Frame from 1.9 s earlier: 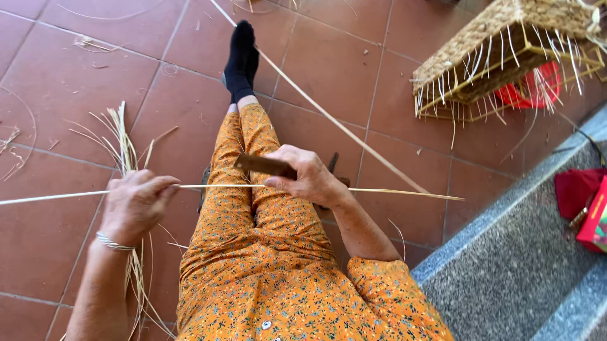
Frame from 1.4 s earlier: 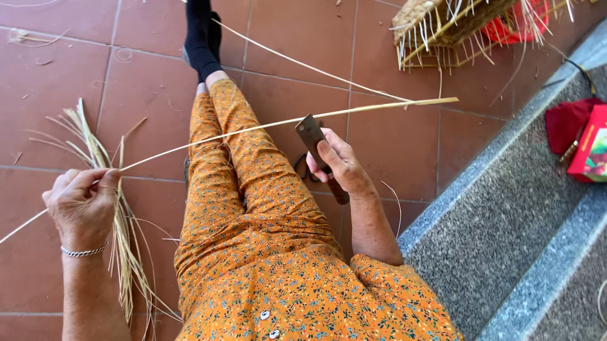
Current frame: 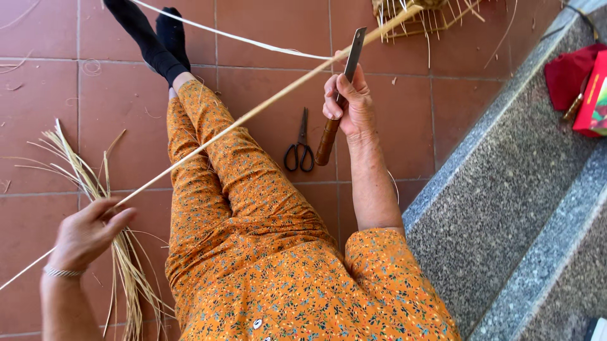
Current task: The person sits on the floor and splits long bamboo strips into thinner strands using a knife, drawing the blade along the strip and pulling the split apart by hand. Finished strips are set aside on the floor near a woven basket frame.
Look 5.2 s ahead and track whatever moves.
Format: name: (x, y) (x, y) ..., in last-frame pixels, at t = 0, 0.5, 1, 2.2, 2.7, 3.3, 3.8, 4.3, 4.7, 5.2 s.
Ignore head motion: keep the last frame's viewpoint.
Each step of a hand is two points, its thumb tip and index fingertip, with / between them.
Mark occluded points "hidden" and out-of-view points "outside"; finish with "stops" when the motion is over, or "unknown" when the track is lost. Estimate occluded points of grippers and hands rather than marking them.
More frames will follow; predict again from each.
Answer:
wooden-handled knife: (340, 98) (328, 97) (329, 109) (316, 132) (248, 195) (246, 207) (275, 196) (322, 151) (322, 158) (309, 161)
long bamboo strip: (213, 139) (204, 119) (223, 135) (210, 137) (186, 222) (185, 244) (176, 267) (162, 206) (195, 114) (213, 96)
long bamboo strip: (232, 37) (178, 40) (177, 52) hidden hidden hidden hidden hidden hidden (154, 102)
left hand: (131, 211)/(123, 201) (181, 138)/(179, 134) (203, 149)/(197, 142) (152, 173)/(147, 161) (200, 226)/(194, 211) (209, 224)/(205, 222) (182, 267)/(177, 261) (167, 204)/(161, 208) (225, 112)/(224, 109) (244, 87)/(242, 84)
right hand: (344, 73)/(339, 50) (329, 88)/(319, 59) (324, 107)/(333, 69) (316, 115)/(310, 105) (236, 186)/(228, 177) (245, 210)/(237, 212) (270, 191)/(262, 178) (328, 143)/(313, 132) (323, 148)/(308, 136) (308, 154)/(294, 142)

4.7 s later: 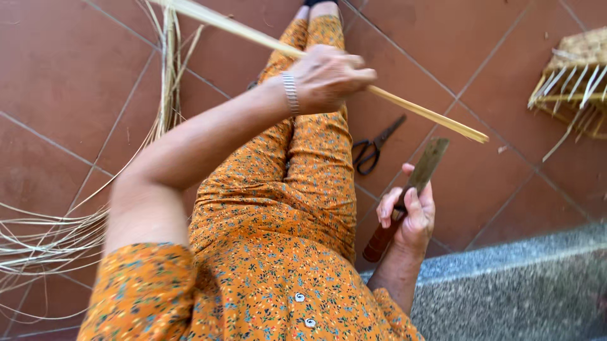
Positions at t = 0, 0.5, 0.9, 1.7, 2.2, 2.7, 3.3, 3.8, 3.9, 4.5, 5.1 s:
wooden-handled knife: (406, 197) (391, 189) (386, 191) (332, 168) (411, 148) (293, 183) (314, 175) (345, 168) (350, 167) (385, 164) (419, 167)
long bamboo strip: (322, 66) (347, 56) (349, 63) (248, 140) (277, 144) (307, 147) (305, 150) (311, 149) (310, 148) (312, 143) (311, 141)
long bamboo strip: hidden (305, 34) (313, 66) (356, 107) stops
left hand: (351, 86)/(354, 82) (383, 69)/(386, 66) (386, 83)/(399, 77) (287, 138)/(283, 135) (211, 163)/(218, 166) (256, 161)/(258, 157) (255, 164)/(257, 158) (221, 165)/(227, 163) (213, 165)/(222, 163) (158, 153)/(168, 151) (150, 140)/(157, 147)
right hand: (415, 191)/(408, 166) (397, 184)/(390, 159) (394, 183)/(384, 157) (333, 161)/(338, 126) (417, 137)/(427, 103) (290, 175)/(288, 151) (312, 169)/(314, 148) (346, 161)/(352, 142) (349, 160)/(356, 140) (384, 159)/(393, 142) (421, 160)/(432, 139)

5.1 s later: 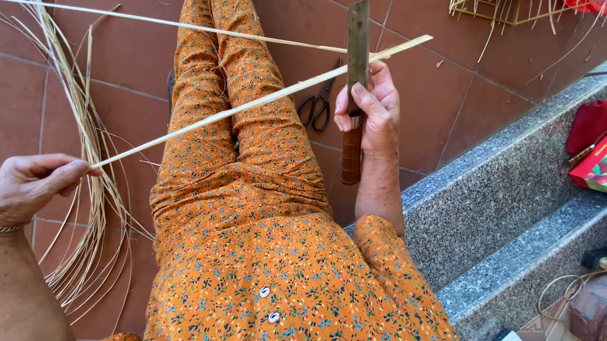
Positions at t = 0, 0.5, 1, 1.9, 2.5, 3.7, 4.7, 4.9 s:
wooden-handled knife: (356, 93) (310, 109) (366, 92) (312, 106) (255, 133) (309, 99) (295, 106) (294, 105)
long bamboo strip: (247, 107) (241, 111) (229, 112) (246, 105) (239, 102) (257, 95) (251, 102) (250, 101)
left hand: (79, 167)/(91, 172) (76, 167)/(83, 172) (63, 166)/(72, 174) (194, 130)/(186, 120) (193, 132)/(193, 131) (113, 167)/(117, 166) (161, 146)/(162, 143) (145, 148)/(146, 146)
right hand: (354, 85)/(359, 61) (309, 104)/(308, 86) (368, 81)/(371, 75) (313, 98)/(307, 78) (252, 127)/(245, 101) (304, 87)/(305, 67) (287, 98)/(289, 84) (290, 97)/(293, 83)

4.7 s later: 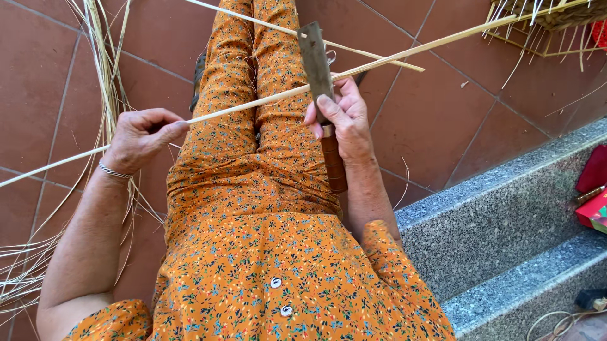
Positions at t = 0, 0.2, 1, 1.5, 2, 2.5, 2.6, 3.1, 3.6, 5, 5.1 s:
wooden-handled knife: (324, 106) (324, 105) (285, 125) (380, 104) (325, 142) (324, 143) (318, 148) (307, 140) (304, 141) (296, 136) (297, 135)
long bamboo strip: (280, 96) (279, 94) (212, 122) (187, 113) (186, 120) (180, 113) (179, 110) (196, 127) (198, 134) (201, 128) (201, 127)
left hand: (184, 126)/(185, 124) (167, 127)/(168, 125) (238, 114)/(236, 107) (217, 107)/(213, 105) (222, 98)/(229, 98) (225, 90)/(228, 92) (225, 89)/(228, 90) (252, 119)/(252, 112) (260, 126)/(259, 118) (267, 125)/(268, 119) (266, 123)/(266, 118)
right hand: (319, 97)/(321, 83) (322, 96)/(326, 82) (283, 117)/(284, 101) (392, 91)/(390, 70) (320, 120)/(316, 82) (338, 127)/(321, 96) (335, 131)/(315, 99) (319, 132)/(289, 102) (317, 134)/(284, 110) (315, 122)/(276, 115) (316, 123)/(277, 113)

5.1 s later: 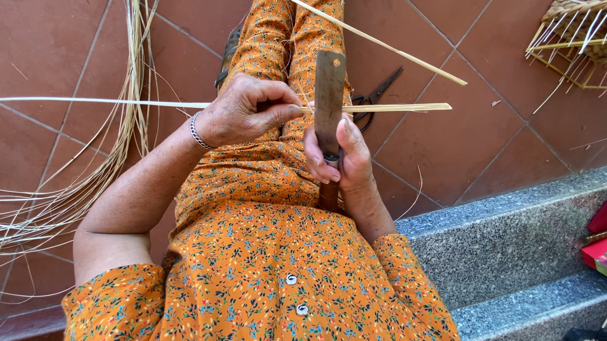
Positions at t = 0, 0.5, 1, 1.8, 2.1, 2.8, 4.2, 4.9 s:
wooden-handled knife: (328, 131) (329, 134) (326, 136) (322, 131) (321, 127) (325, 135) (310, 134) (319, 130)
long bamboo strip: (232, 106) (232, 107) (233, 110) (231, 107) (231, 106) (232, 108) (219, 100) (215, 103)
left hand: (298, 113)/(298, 107) (295, 116)/(298, 109) (295, 119)/(296, 114) (291, 117)/(294, 111) (293, 115)/(296, 110) (293, 119)/(289, 113) (293, 116)/(280, 116) (276, 119)/(269, 122)
right hand: (351, 121)/(311, 105) (346, 129)/(309, 106) (345, 129)/(306, 109) (343, 118)/(302, 110) (342, 113)/(302, 107) (344, 129)/(303, 112) (325, 122)/(300, 128) (334, 109)/(299, 113)

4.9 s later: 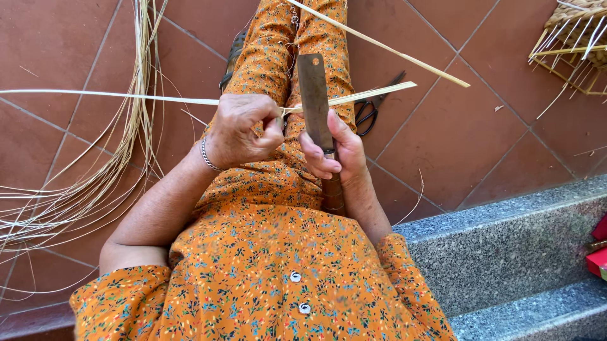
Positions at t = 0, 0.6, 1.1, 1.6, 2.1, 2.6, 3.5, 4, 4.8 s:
wooden-handled knife: (321, 131) (350, 138) (357, 127) (334, 133) (327, 139) (324, 140) (337, 135) (343, 131) (338, 139)
long bamboo strip: (218, 102) (229, 98) (251, 94) (251, 110) (244, 116) (246, 118) (242, 116) (198, 113) (283, 118)
left hand: (278, 119)/(271, 122) (269, 97)/(272, 92) (294, 91)/(292, 86) (301, 107)/(303, 108) (300, 115)/(299, 118) (301, 115)/(297, 118) (339, 111)/(330, 114) (315, 94)/(321, 76) (300, 119)/(294, 119)
right hand: (336, 111)/(301, 114) (375, 129)/(338, 94) (381, 110)/(342, 82) (354, 116)/(312, 100) (343, 122)/(307, 116) (341, 122)/(310, 114) (352, 111)/(324, 122) (361, 106)/(330, 103) (357, 122)/(314, 110)

